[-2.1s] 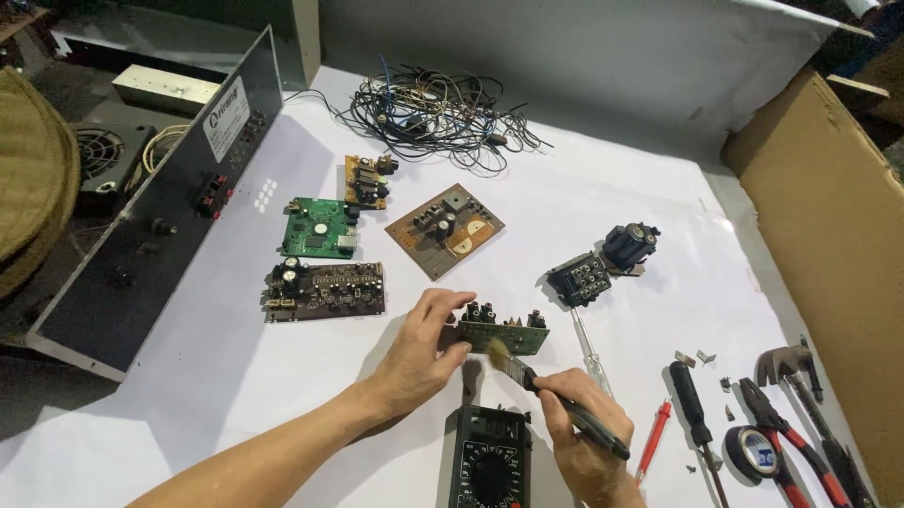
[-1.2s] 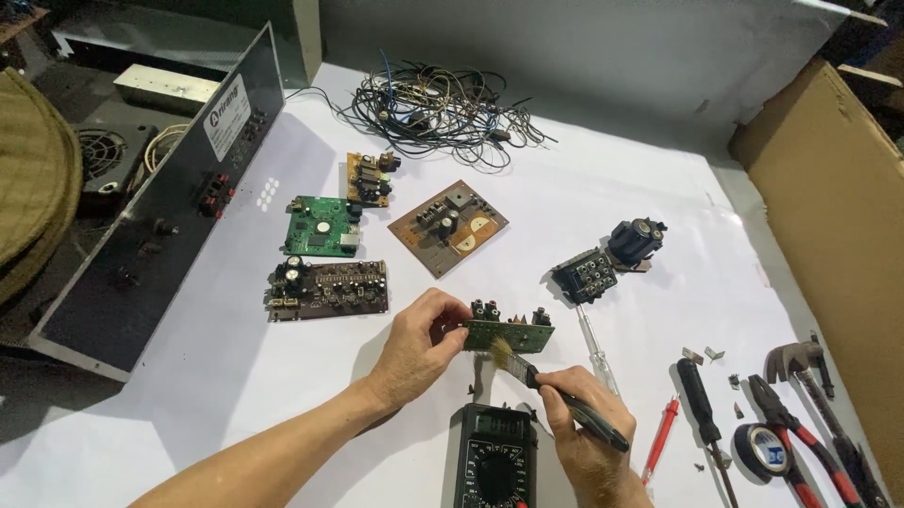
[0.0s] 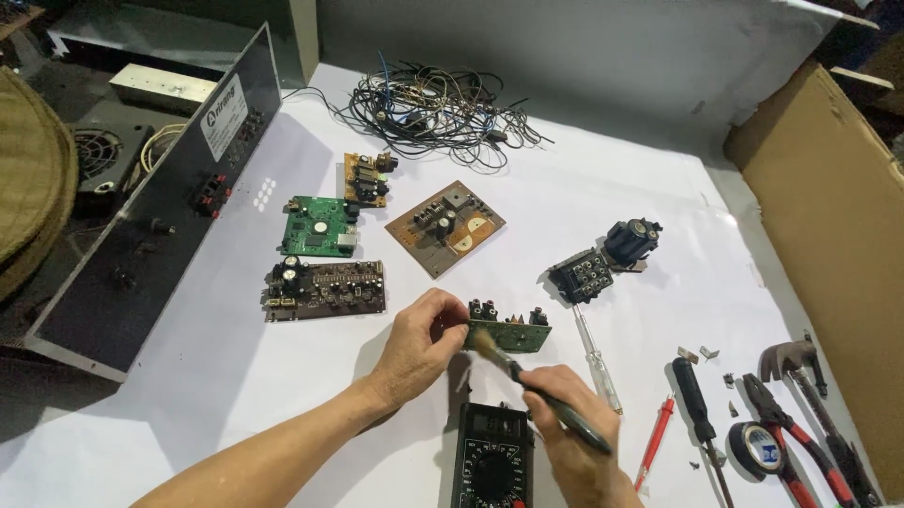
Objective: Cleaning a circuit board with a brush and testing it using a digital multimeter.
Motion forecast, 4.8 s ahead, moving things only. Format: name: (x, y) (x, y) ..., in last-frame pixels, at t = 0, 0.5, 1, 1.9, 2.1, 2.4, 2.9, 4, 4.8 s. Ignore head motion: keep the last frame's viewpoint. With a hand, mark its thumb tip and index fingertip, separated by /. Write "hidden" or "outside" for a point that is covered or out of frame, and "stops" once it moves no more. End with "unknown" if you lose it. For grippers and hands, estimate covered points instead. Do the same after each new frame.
black-handled paintbrush: (541, 389) (538, 393) (531, 384) (575, 383) (576, 380) (584, 382) (616, 376) (532, 395) (542, 379)
right hand: (530, 397)/(522, 379) (527, 391)/(513, 384) (523, 386)/(512, 372) (566, 373)/(551, 376) (569, 371)/(556, 376) (577, 372)/(563, 379) (614, 363)/(600, 366) (518, 397)/(507, 384) (529, 387)/(526, 372)

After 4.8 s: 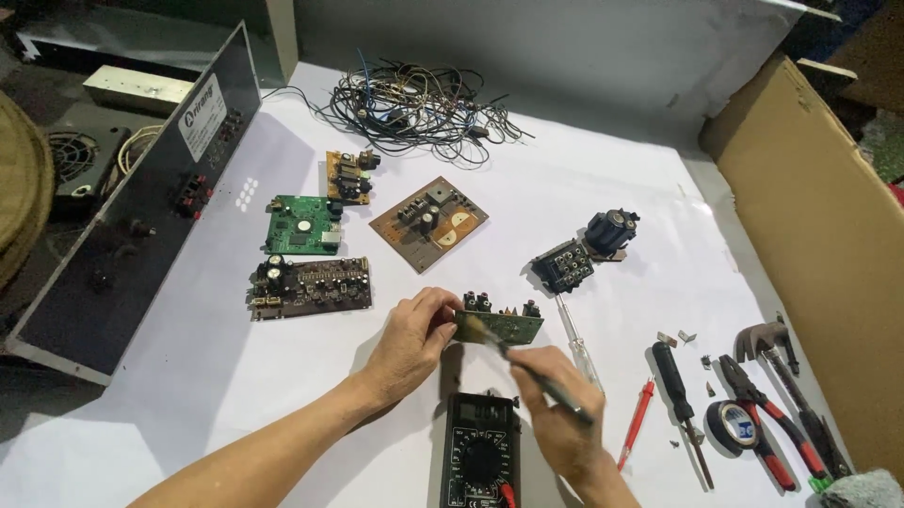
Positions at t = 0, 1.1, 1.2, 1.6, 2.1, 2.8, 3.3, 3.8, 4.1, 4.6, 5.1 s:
black-handled paintbrush: (525, 365) (570, 363) (559, 367) (527, 364) (586, 359) (582, 349) (685, 354) (635, 352) stops
red multimeter probe: (638, 415) (638, 415) (638, 415) (638, 415) (638, 415) (638, 415) (638, 415) (638, 415) (637, 434) (654, 461) (584, 332)
left hand: (452, 326)/(460, 313) (450, 323)/(461, 313) (450, 323)/(461, 312) (451, 322)/(462, 312) (454, 323)/(460, 312) (450, 321)/(460, 307) (468, 331)/(454, 287) (459, 329)/(460, 290) (454, 328)/(462, 289) (461, 324)/(459, 300) (462, 330)/(466, 306)
right hand: (514, 374)/(510, 359) (563, 353)/(554, 358) (548, 361)/(537, 361) (519, 372)/(513, 353) (584, 352)/(573, 351) (584, 339)/(575, 349) (690, 353)/(683, 344) (705, 390)/(684, 366) (654, 446)/(635, 425) (654, 442)/(661, 420) (594, 324)/(579, 325)

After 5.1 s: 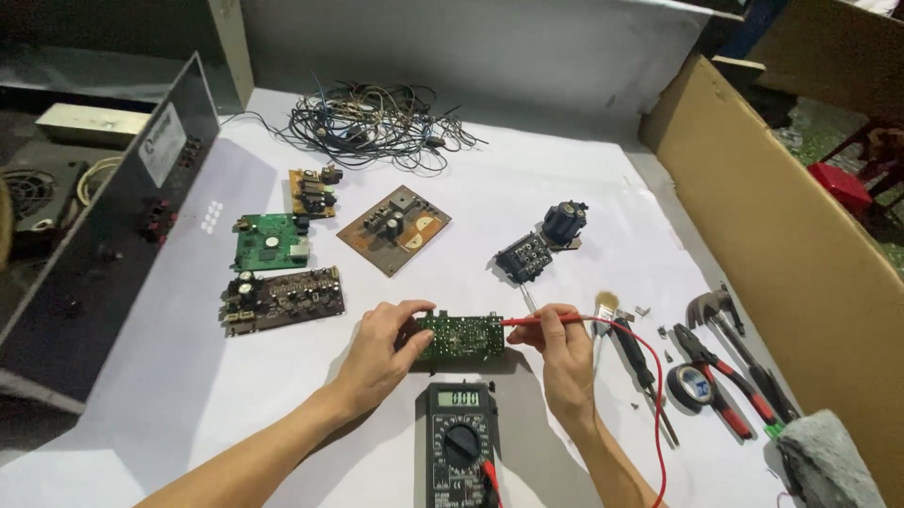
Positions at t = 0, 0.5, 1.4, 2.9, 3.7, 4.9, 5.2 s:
red multimeter probe: (541, 320) (544, 336) stops
right hand: (549, 312)/(536, 315) (531, 333)/(521, 331) stops

